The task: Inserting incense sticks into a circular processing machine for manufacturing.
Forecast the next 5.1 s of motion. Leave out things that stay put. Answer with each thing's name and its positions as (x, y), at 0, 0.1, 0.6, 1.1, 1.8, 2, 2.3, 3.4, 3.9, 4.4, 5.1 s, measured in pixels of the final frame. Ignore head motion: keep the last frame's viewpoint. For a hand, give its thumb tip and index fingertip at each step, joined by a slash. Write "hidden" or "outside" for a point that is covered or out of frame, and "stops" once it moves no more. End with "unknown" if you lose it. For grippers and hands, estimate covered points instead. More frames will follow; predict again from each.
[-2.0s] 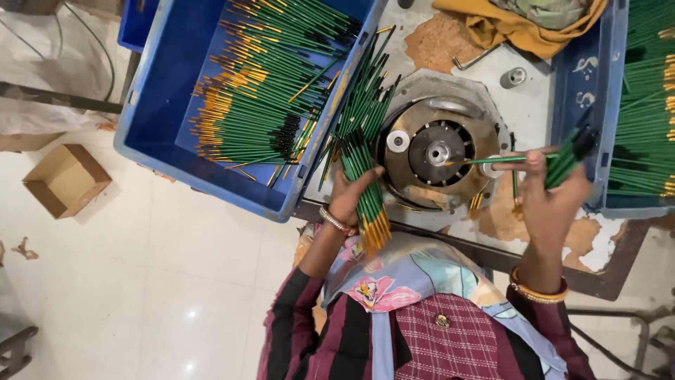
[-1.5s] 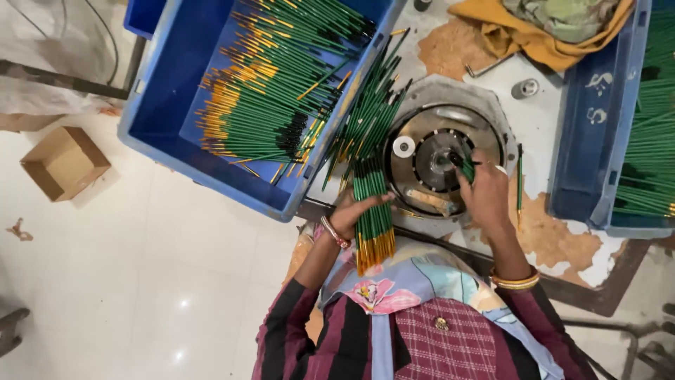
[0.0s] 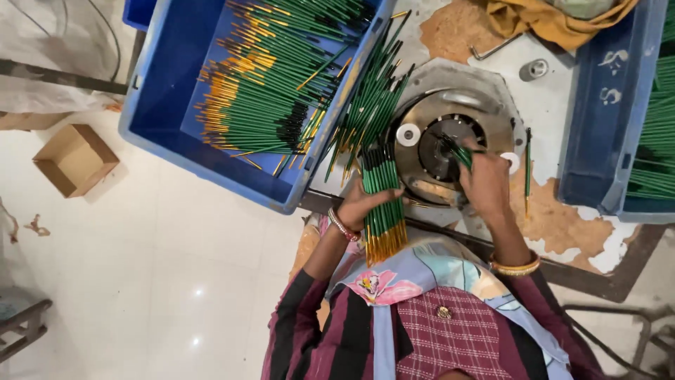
small bunch of green sticks: (459, 153) (461, 162) (462, 195) (459, 160) (450, 192) (484, 187) (465, 159) (561, 166) (459, 162) (531, 157) (569, 157)
left hand: (391, 197)/(397, 189) (396, 199)/(396, 183) (415, 214)/(416, 181) (394, 193)/(392, 186) (413, 210)/(411, 198) (408, 205)/(408, 190) (399, 197)/(397, 190) (399, 185)/(391, 178) (394, 186)/(393, 181) (406, 204)/(409, 191) (399, 187)/(400, 178)
right hand: (461, 163)/(461, 144) (465, 174)/(465, 154) (455, 191)/(470, 185) (463, 170)/(472, 152) (430, 191)/(437, 175) (465, 179)/(472, 177) (477, 169)/(482, 155) (528, 160)/(541, 163) (461, 168)/(466, 146) (486, 157)/(482, 157) (530, 159)/(540, 162)

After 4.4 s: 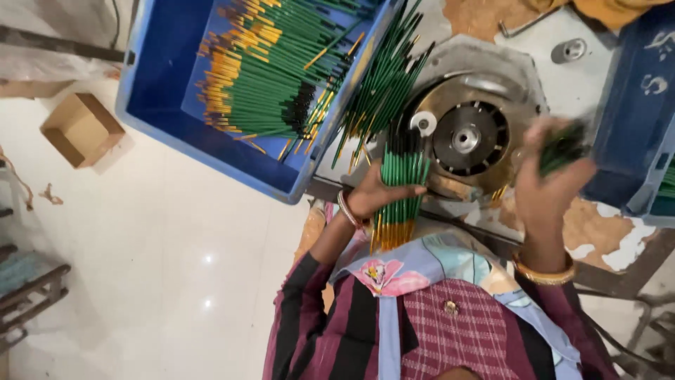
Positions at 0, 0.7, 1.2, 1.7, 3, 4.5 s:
small bunch of green sticks: (561, 148) (604, 148) (480, 153) (481, 172) (451, 189) (586, 165)
left hand: (418, 192)/(421, 178) (411, 173)/(412, 163) (408, 177)/(409, 173) (425, 195)/(426, 175) (427, 197)/(424, 176) (409, 175)/(407, 167)
right hand: (510, 146)/(505, 145) (559, 149)/(569, 151) (481, 162)/(489, 136) (473, 161)/(478, 148) (447, 178)/(452, 167) (557, 150)/(567, 152)

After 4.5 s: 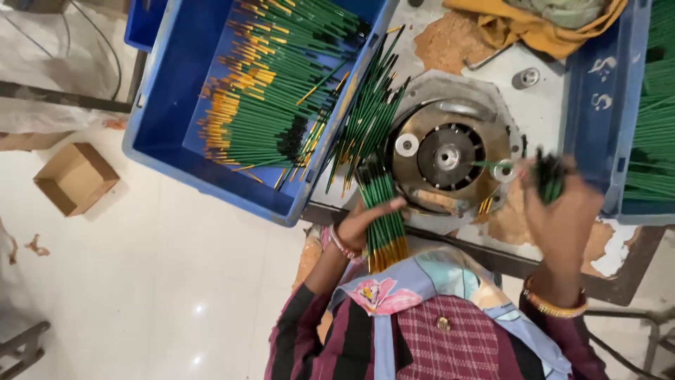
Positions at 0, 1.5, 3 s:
small bunch of green sticks: (548, 177) (460, 165) (460, 160)
left hand: (396, 199)/(393, 191) (396, 200)/(392, 190) (411, 219)/(406, 194)
right hand: (521, 166)/(531, 168) (460, 174)/(467, 154) (438, 173)/(443, 161)

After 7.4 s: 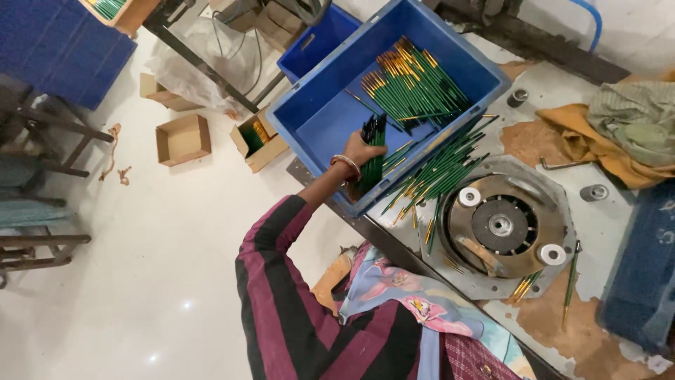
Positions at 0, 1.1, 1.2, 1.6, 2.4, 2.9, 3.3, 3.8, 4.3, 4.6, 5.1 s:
large bundle of green sticks with gold tips: (369, 156) (437, 282) (438, 271) (428, 262) (427, 267) (431, 258) (423, 264) (439, 268) (449, 272) (432, 252) (425, 270)
small bunch of green sticks: hidden hidden hidden (606, 261) (520, 265) (622, 277) (527, 250) (525, 254) (480, 272) (629, 290) (521, 253)
left hand: (383, 146)/(375, 138) (451, 268)/(463, 251) (454, 269)/(464, 250) (449, 235)/(445, 225) (450, 257)/(445, 227) (452, 248)/(450, 232) (438, 254)/(441, 236) (462, 271)/(462, 242) (470, 282)/(481, 253) (450, 238)/(447, 226) (438, 256)/(441, 245)

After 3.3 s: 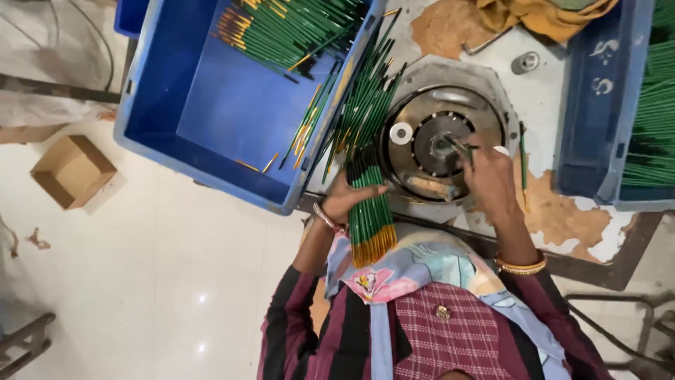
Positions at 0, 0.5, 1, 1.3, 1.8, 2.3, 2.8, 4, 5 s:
large bundle of green sticks with gold tips: (369, 209) (384, 209) (393, 214) (370, 199) (373, 213) (385, 205) (374, 212) stops
small bunch of green sticks: (460, 150) (458, 158) (423, 196) (559, 162) (455, 157) (424, 191) (459, 159) (460, 165) (536, 180)
left hand: (378, 194)/(376, 172) (406, 204)/(397, 172) (416, 215)/(417, 179) (383, 177)/(376, 164) (380, 195)/(379, 181) (404, 208)/(402, 175) (385, 194)/(383, 181) (383, 199)/(382, 177) (383, 183)/(388, 179)
right hand: (460, 159)/(466, 153) (461, 161)/(455, 150) (427, 203)/(431, 187) (544, 155)/(538, 161) (457, 164)/(454, 150) (434, 198)/(423, 178) (462, 174)/(465, 151) (462, 168)/(467, 154) (511, 168)/(516, 165)

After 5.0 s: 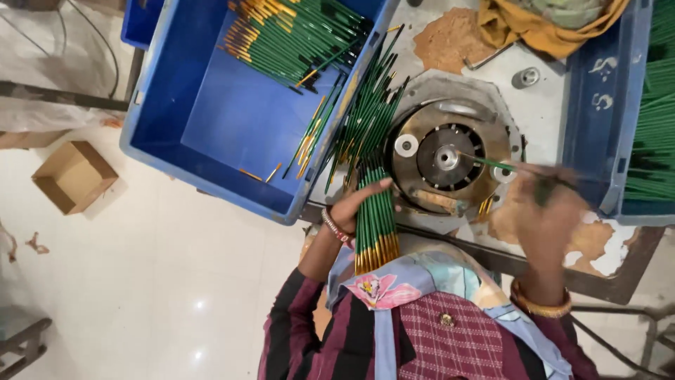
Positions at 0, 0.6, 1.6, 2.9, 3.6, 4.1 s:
small bunch of green sticks: (540, 185) (462, 164) (459, 158) (464, 162) (443, 191) (461, 160)
left hand: (386, 187)/(391, 182) (389, 200)/(386, 181) (374, 191)/(378, 182) (377, 185)/(379, 178) (405, 205)/(399, 177) (381, 186)/(382, 179)
right hand: (515, 173)/(520, 170) (465, 170)/(465, 151) (462, 170)/(466, 152) (463, 172)/(469, 153) (439, 202)/(444, 195) (461, 168)/(468, 155)

